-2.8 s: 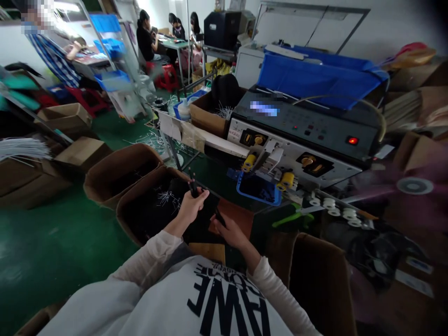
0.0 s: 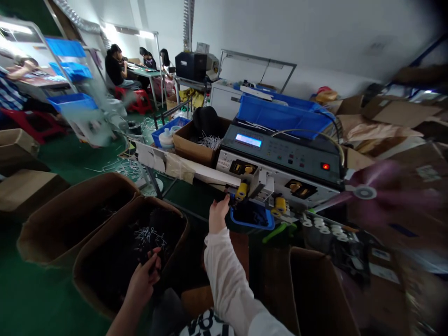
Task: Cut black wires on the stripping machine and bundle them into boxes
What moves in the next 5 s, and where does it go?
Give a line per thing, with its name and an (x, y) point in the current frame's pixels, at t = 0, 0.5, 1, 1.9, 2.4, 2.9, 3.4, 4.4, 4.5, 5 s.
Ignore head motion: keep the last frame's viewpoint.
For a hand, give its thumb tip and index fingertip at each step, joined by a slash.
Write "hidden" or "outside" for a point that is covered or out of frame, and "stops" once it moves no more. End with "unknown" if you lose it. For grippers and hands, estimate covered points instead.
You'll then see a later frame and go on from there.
bundle of black wires: (150, 261) (154, 241) (193, 241) (213, 294) (156, 262) (224, 303) (217, 296) (219, 293) (217, 294) (203, 294)
left hand: (160, 253)/(160, 250) (165, 243)/(165, 245) (200, 239)/(203, 238) (213, 283)/(215, 277) unknown

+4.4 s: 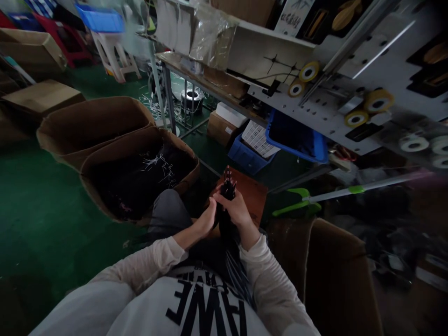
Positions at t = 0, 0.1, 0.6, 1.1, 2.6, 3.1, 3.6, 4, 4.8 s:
bundle of black wires: (227, 207) (225, 207) (205, 208) (165, 218) hidden hidden (155, 207) (160, 213) (220, 215)
single black wire: hidden hidden hidden hidden hidden hidden hidden (188, 185) (251, 248)
left hand: (216, 198)/(226, 191) (226, 212)/(229, 195) (215, 215)/(215, 217) (179, 217)/(181, 220) unknown
right hand: (214, 194)/(217, 188) (213, 192)/(216, 188) (216, 166)/(213, 164) (184, 178)/(185, 180) unknown

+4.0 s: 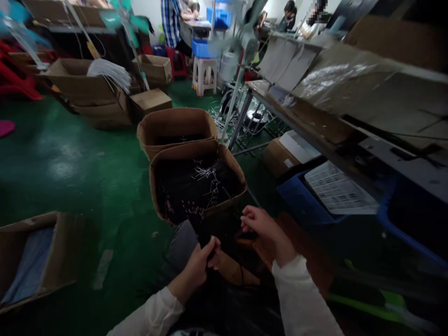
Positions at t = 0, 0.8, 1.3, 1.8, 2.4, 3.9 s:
bundle of black wires: (206, 245) (280, 296) outside outside outside hidden
single black wire: (239, 222) outside outside outside hidden hidden
left hand: (214, 237)/(219, 246) (305, 265)/(294, 272) (393, 309)/(374, 314) (386, 320)/(360, 294) outside/(339, 319) unknown
right hand: (240, 217)/(241, 216) outside outside outside outside/(357, 318) (364, 275)/(362, 261)

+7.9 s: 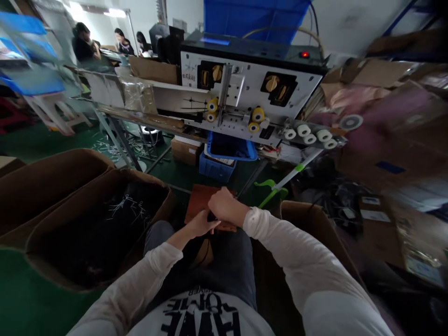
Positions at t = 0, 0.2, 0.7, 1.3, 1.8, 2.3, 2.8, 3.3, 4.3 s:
bundle of black wires: (209, 220) (199, 213) (194, 213) (192, 214) (190, 214) (186, 213) (192, 136) (224, 128) (221, 135)
left hand: (222, 222)/(220, 220) (209, 214)/(212, 213) (205, 214)/(206, 213) (202, 211)/(201, 213) (200, 211)/(202, 212) (200, 201)/(200, 201) (205, 105)/(203, 107) (238, 82)/(237, 83) (226, 121)/(226, 124)
right hand: (204, 204)/(207, 200) (217, 192)/(213, 170) (205, 190)/(202, 178) (204, 194)/(205, 196) (202, 195)/(202, 194) (213, 175)/(213, 174) (169, 196)/(171, 186) (196, 197)/(197, 195) (212, 199)/(211, 199)

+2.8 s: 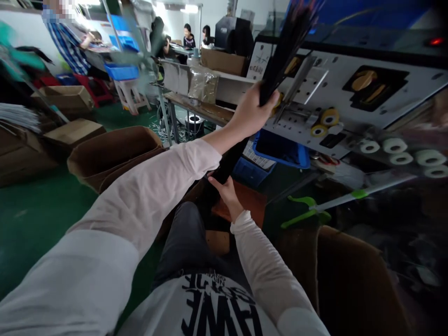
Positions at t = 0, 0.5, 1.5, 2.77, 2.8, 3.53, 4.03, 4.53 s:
bundle of black wires: (251, 126) (286, 123) (276, 132) (211, 235) (212, 235) (225, 190) (260, 139) (283, 128)
left hand: (279, 94)/(275, 96) (329, 72)/(328, 72) (295, 115)/(295, 118) unknown
right hand: (210, 178)/(213, 171) (230, 188)/(231, 187) (243, 195)/(241, 195) (261, 228)/(259, 232) (260, 228)/(259, 231) (252, 179)/(265, 158) (214, 188)/(215, 188) (238, 194)/(236, 195)

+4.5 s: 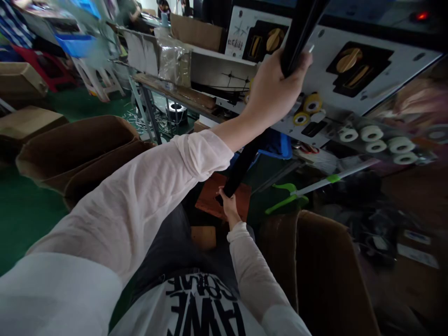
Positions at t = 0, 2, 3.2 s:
bundle of black wires: (265, 117) (194, 246) (195, 212)
right hand: (221, 190)/(220, 190) (237, 224)/(235, 227) (189, 197)/(187, 201)

